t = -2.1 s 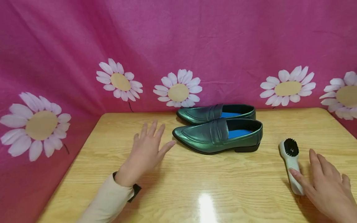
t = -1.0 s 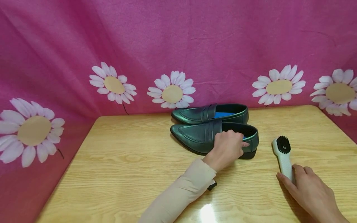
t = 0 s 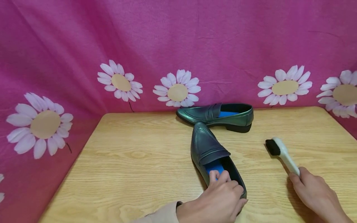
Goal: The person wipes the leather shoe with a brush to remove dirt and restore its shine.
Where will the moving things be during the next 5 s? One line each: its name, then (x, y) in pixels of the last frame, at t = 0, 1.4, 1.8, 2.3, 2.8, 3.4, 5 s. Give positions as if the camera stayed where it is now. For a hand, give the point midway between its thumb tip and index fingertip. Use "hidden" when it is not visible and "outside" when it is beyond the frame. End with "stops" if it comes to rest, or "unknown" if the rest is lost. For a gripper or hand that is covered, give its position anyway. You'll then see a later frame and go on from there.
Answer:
green leather loafer: (215, 162) (208, 154) (214, 155) (224, 157) (228, 158) (228, 159) (227, 164)
white shoe brush: (286, 158) (276, 144) (258, 151) (213, 172) (200, 159) (196, 167) (198, 186)
left hand: (240, 197) (175, 138) (180, 135) (189, 138) (194, 139) (192, 139) (189, 150)
right hand: (290, 172) (285, 153) (265, 159) (219, 180) (206, 168) (203, 175) (200, 199)

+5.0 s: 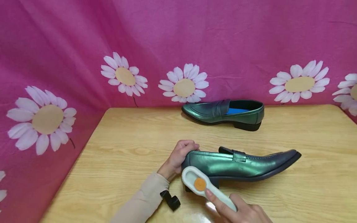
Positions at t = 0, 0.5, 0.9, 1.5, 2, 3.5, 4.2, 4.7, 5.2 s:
green leather loafer: (236, 165) (234, 165) (238, 170) (239, 170) (241, 170) (240, 160) (236, 161) (229, 162) (223, 158)
white shoe brush: (206, 188) (209, 184) (212, 180) (221, 172) (226, 171) (238, 170) (236, 173) (255, 161) (253, 162)
left hand: (195, 149) (195, 148) (196, 147) (198, 143) (198, 144) (196, 141) (193, 140) (191, 139) (186, 137)
right hand: (208, 201) (218, 192) (219, 189) (225, 185) (228, 185) (240, 184) (238, 186) (253, 175) (251, 179)

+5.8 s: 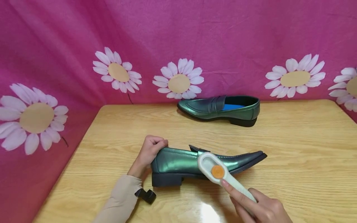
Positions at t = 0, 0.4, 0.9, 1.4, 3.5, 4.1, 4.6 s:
green leather loafer: (200, 165) (201, 162) (204, 160) stops
white shoe brush: (223, 176) (224, 176) (233, 168) (225, 175) (229, 173) (248, 162) (243, 165)
left hand: (168, 144) (169, 138) (175, 139) stops
right hand: (230, 186) (229, 185) (235, 179) (230, 186) (233, 183) (247, 175) (245, 176)

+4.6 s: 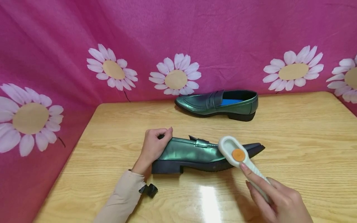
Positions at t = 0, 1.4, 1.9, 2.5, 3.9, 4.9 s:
white shoe brush: (242, 160) (238, 164) (246, 159) (248, 159) (260, 154) (281, 147)
right hand: (244, 171) (237, 176) (248, 172) (252, 172) (264, 164) (281, 156)

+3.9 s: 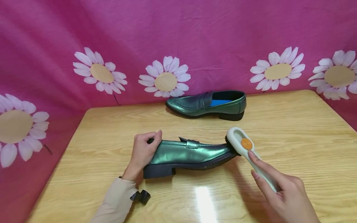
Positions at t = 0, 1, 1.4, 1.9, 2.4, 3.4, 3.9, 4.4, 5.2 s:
green leather loafer: (192, 155) (193, 155) (193, 155) (192, 155) (199, 148) (199, 151) (193, 157) (194, 162) (193, 163)
white shoe brush: (249, 151) (268, 144) (267, 143) (255, 147) (227, 160) (224, 163) (225, 169) (257, 170) (251, 181)
left hand: (162, 139) (162, 139) (162, 139) (161, 138) (166, 133) (162, 136) (154, 143) (158, 148) (149, 143)
right hand: (253, 161) (268, 153) (265, 152) (259, 158) (232, 173) (227, 176) (229, 180) (258, 178) (256, 189)

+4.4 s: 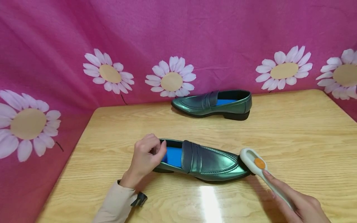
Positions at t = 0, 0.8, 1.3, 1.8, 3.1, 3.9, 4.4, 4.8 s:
white shoe brush: (263, 170) (256, 180) (249, 181) (247, 182) (244, 168) (236, 174) (233, 172) (239, 167)
left hand: (164, 146) (155, 141) (155, 142) (155, 142) (153, 147) stops
right hand: (264, 177) (261, 188) (251, 191) (249, 190) (247, 180) (242, 179) (239, 179) (242, 177)

